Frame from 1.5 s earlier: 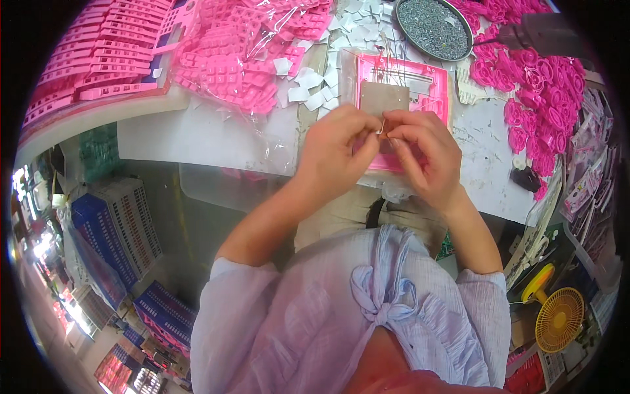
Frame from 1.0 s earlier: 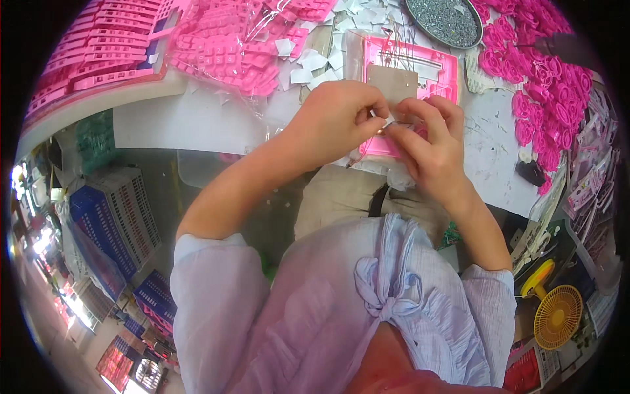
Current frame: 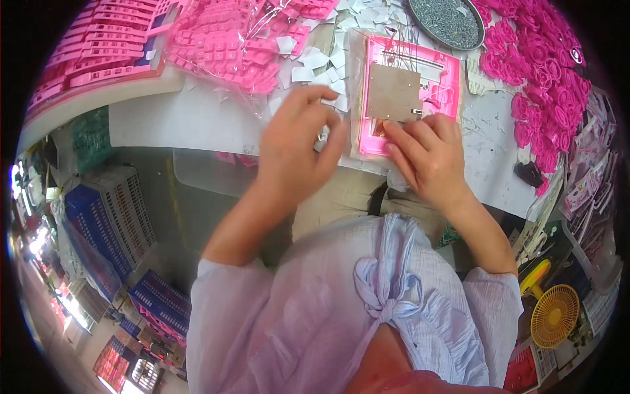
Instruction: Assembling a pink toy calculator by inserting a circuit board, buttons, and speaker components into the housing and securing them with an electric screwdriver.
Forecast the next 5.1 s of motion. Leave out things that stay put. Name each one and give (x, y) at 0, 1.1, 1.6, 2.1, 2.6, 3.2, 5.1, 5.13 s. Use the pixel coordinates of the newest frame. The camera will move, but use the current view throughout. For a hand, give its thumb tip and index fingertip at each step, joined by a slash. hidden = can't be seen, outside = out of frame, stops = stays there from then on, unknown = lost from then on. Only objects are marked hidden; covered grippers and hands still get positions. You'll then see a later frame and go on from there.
left hand: (341, 126)/(338, 123) (414, 133)/(414, 124) (425, 142)/(429, 130) (410, 176)/(430, 166) (379, 105)/(393, 91) (399, 59)/(388, 51) (399, 63)/(395, 55) (398, 63)/(393, 55)
right hand: (393, 147)/(389, 127) (439, 156)/(443, 142) (437, 168)/(434, 155) (448, 197)/(438, 159) (395, 72)/(400, 66) (417, 75)/(417, 71) (432, 70)/(435, 66) (430, 72)/(433, 67)

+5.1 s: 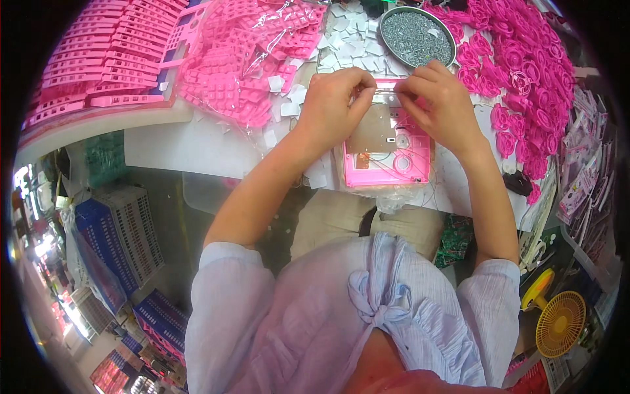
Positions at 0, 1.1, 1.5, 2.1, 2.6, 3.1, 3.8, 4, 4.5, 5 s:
black and gray plastic component: hidden hidden hidden hidden hidden hidden hidden hidden (426, 76) (396, 127)
left hand: (373, 92)/(370, 85) (381, 124)/(379, 121) (385, 105)/(380, 96) (380, 95)/(380, 94) (370, 66)/(360, 63) (375, 90)/(377, 82) (376, 117)/(378, 112) (370, 114)/(369, 108) (355, 106)/(357, 101) (356, 106)/(356, 101)
right hand: (403, 97)/(406, 92) (412, 136)/(410, 130) (407, 125)/(408, 113) (412, 131)/(406, 122) (405, 136)/(396, 112) (401, 96)/(397, 80) (439, 54)/(432, 37) outside (443, 52)/(430, 35) (411, 139)/(404, 109)

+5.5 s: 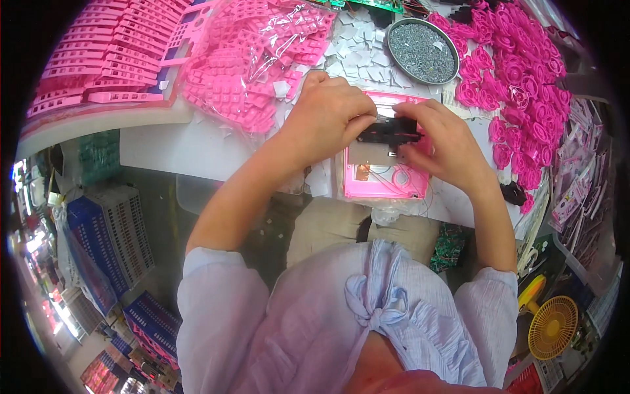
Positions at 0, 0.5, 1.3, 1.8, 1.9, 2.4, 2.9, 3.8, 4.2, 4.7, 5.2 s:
black and gray plastic component: (390, 131) (391, 146) (379, 146) (383, 141) (383, 141) (398, 139) (400, 142) (394, 143) (392, 144) (402, 107) (402, 106)
gray electric screwdriver: (527, 43) (527, 43) (527, 43) (527, 43) (574, 83) (531, 157) (397, 136) (477, 143) (480, 158) (546, 72) (546, 72)
left hand: (369, 120)/(367, 114) (368, 137)/(371, 130) (376, 128)/(369, 124) (404, 50)/(400, 51) (403, 48)/(398, 49) (390, 157)/(394, 150) (385, 154)/(386, 136) (375, 156)/(372, 129) (375, 156)/(374, 132) (376, 145)/(358, 100) (375, 141)/(374, 107)
right hand: (409, 147)/(399, 113) (408, 161)/(390, 131) (396, 163)/(389, 133) (574, 95)/(580, 84) (566, 82)/(573, 71) (525, 174)/(523, 89) (473, 173)/(469, 111) (408, 134)/(412, 106) (383, 146)/(387, 112) (411, 105)/(403, 89) (412, 124)/(402, 95)

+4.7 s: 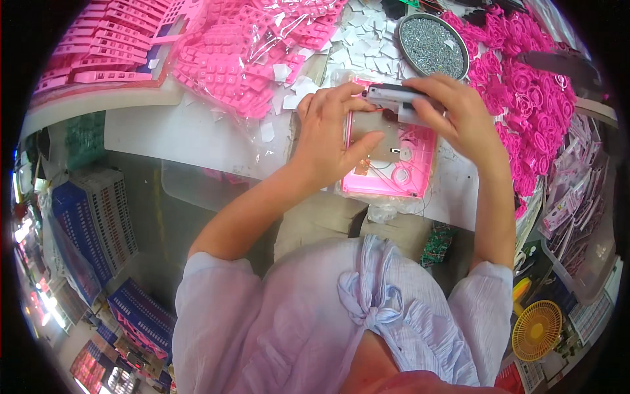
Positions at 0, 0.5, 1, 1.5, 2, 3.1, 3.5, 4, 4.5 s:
black and gray plastic component: (404, 101) (404, 101) (406, 98) (422, 106) (416, 105) (401, 111) (411, 103) (410, 100) (414, 106)
left hand: (380, 140)/(365, 90) (377, 135)/(381, 99) (364, 148)/(354, 114) (366, 149)/(353, 114) (363, 150)/(354, 115) (359, 135)/(364, 97) (370, 135)/(373, 116) (373, 145)/(373, 138) (378, 190)/(376, 182)
right hand: (420, 102)/(412, 84) (418, 122)/(412, 90) (428, 120)/(426, 96) (432, 123)/(434, 101) (428, 123)/(432, 101) (415, 138)/(424, 119) (421, 127)/(432, 109) (420, 119)/(432, 102) (424, 127)/(432, 106)

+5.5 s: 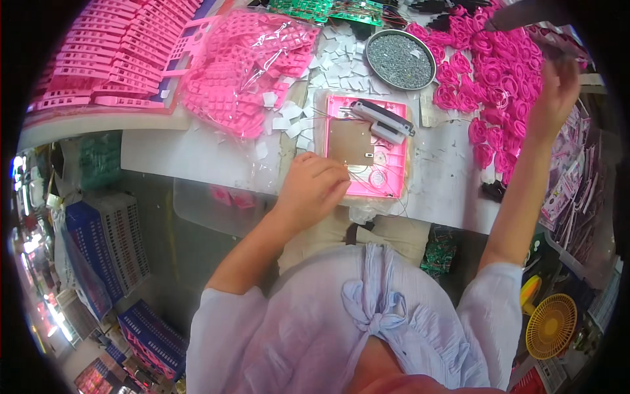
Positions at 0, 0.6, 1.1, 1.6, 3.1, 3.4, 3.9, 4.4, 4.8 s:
black and gray plastic component: (383, 121) (388, 124) (396, 127) (327, 124) (318, 135) (329, 132) (338, 136) stops
gray electric screwdriver: (527, 14) (531, 61) (528, 69) (544, 66) (532, 67) (480, 66) (376, 80) (367, 82) (389, 87)
left hand: (344, 183)/(346, 178) (377, 127)/(375, 117) (391, 137)/(407, 117) (334, 136)/(330, 110) (323, 156)/(307, 122) (335, 159)/(323, 122) (339, 161)/(335, 125) (339, 160)/(341, 128) (338, 161)/(341, 128)
right hand: (535, 60)/(553, 48) (517, 43)/(508, 30) (513, 53)/(506, 44) (525, 66)/(519, 36) (567, 84)/(540, 30) (504, 68)/(477, 22) (396, 93)/(378, 84) (367, 94)/(363, 97) (381, 96)/(377, 102)

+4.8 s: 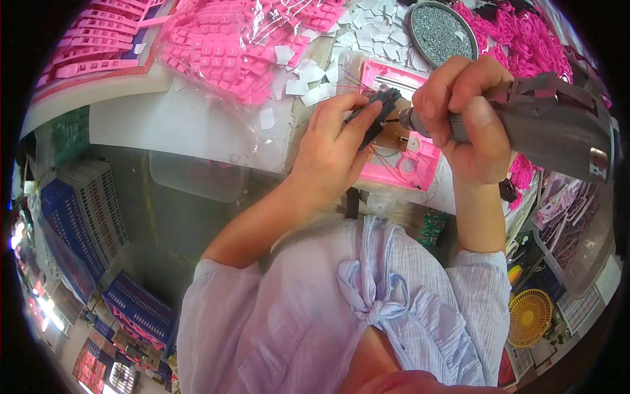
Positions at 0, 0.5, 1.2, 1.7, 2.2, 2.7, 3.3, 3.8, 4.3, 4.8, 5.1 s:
pink calculator housing with circuit board: (400, 128) (392, 122) (385, 119) (389, 119) (364, 120) (364, 113) (361, 110) (361, 110) (376, 114) (389, 123) (396, 130)
black and gray plastic component: (375, 115) (327, 85) (312, 70) (319, 68) (431, 30) outside (478, 121) (472, 109) (472, 109) (472, 109) hidden
gray electric screwdriver: (517, 123) (565, 110) (572, 116) (574, 114) (585, 113) (587, 128) (593, 142) (589, 125) (584, 126) (580, 128) (568, 139)
left hand: (360, 140)/(375, 104) (328, 117)/(328, 70) (315, 96)/(313, 63) (318, 96)/(329, 65) (434, 37)/(440, 16) (434, 2)/outside (495, 122)/(490, 108) (416, 20)/(382, 15) (366, 174)/(392, 160) (364, 178)/(377, 169) (366, 186)/(374, 171)
right hand: (480, 109)/(461, 105) (568, 91)/(554, 59) (560, 88)/(559, 71) (560, 84)/(561, 67) (562, 83)/(563, 67) (563, 100)/(566, 86) (581, 117)/(581, 103) (591, 123)/(584, 87) (600, 146)/(579, 92) (605, 147)/(588, 91) (538, 128)/(541, 90)

